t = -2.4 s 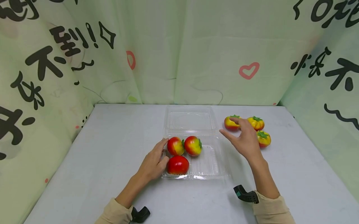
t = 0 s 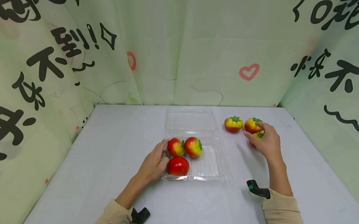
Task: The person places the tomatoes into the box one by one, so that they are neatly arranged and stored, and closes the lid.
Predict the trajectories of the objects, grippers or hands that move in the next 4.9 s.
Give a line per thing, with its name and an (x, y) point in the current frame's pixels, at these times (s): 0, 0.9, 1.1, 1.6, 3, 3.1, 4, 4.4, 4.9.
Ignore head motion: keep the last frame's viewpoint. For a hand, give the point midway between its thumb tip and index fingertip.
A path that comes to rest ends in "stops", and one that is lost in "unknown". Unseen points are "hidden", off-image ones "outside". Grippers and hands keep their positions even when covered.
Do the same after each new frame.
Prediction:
red and yellow tomato: (257, 138) (265, 137) (266, 138) (267, 136) (248, 127) (247, 127) (229, 132) (221, 135) (214, 141)
right hand: (254, 128) (263, 133) (265, 135) (267, 133) (248, 123) (247, 123) (229, 128) (222, 132) (214, 137)

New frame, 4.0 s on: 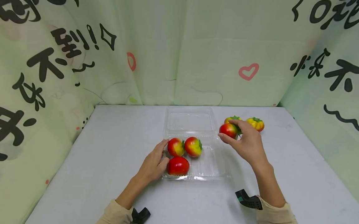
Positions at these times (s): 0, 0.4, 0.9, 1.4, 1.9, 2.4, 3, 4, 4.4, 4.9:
red and yellow tomato: (229, 131) (221, 135) (214, 141) (210, 144) stops
right hand: (229, 128) (222, 132) (214, 137) (211, 141) (211, 141) (212, 140) (223, 131) (231, 124) (232, 122) (234, 123)

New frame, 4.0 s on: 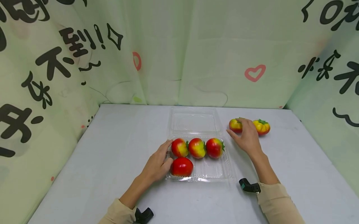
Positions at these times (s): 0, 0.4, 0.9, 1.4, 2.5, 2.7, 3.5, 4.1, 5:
red and yellow tomato: (236, 126) (237, 125) (238, 125) (238, 125) (236, 129) (236, 131) (226, 142) (217, 148) (204, 162)
right hand: (236, 126) (237, 124) (239, 124) (240, 125) (238, 128) (238, 130) (229, 142) (220, 148) (208, 161)

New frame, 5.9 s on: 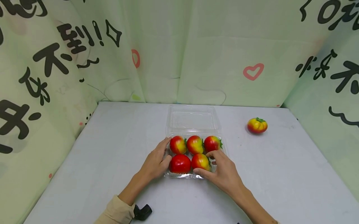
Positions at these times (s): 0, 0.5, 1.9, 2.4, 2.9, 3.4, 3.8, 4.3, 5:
right hand: (204, 163) (206, 160) (229, 141) (237, 135) (247, 133) (254, 129) (255, 126) (256, 123) (257, 124)

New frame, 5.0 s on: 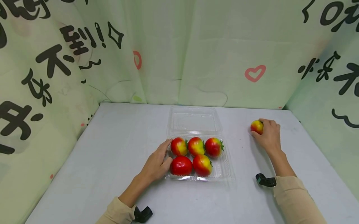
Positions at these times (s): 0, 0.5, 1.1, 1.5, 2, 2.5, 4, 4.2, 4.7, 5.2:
red and yellow tomato: (258, 128) (259, 127) (260, 129) (259, 130) (256, 131) (251, 133) (236, 144) (233, 147) (227, 152) (221, 157)
right hand: (259, 126) (260, 127) (262, 128) (261, 129) (258, 131) (253, 133) (240, 144) (237, 146) (231, 152) (226, 156)

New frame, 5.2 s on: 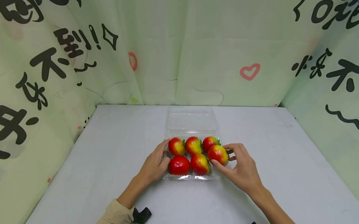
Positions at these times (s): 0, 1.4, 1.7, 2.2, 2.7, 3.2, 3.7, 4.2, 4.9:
red and yellow tomato: (218, 156) (217, 159) (217, 161) stops
left hand: (174, 147) (175, 147) (174, 148) (175, 148) (172, 146) (168, 137) (167, 129) (170, 125) (172, 123)
right hand: (223, 154) (222, 158) (222, 159) (223, 161) (224, 157) (224, 143) (223, 129) (220, 125) (222, 120)

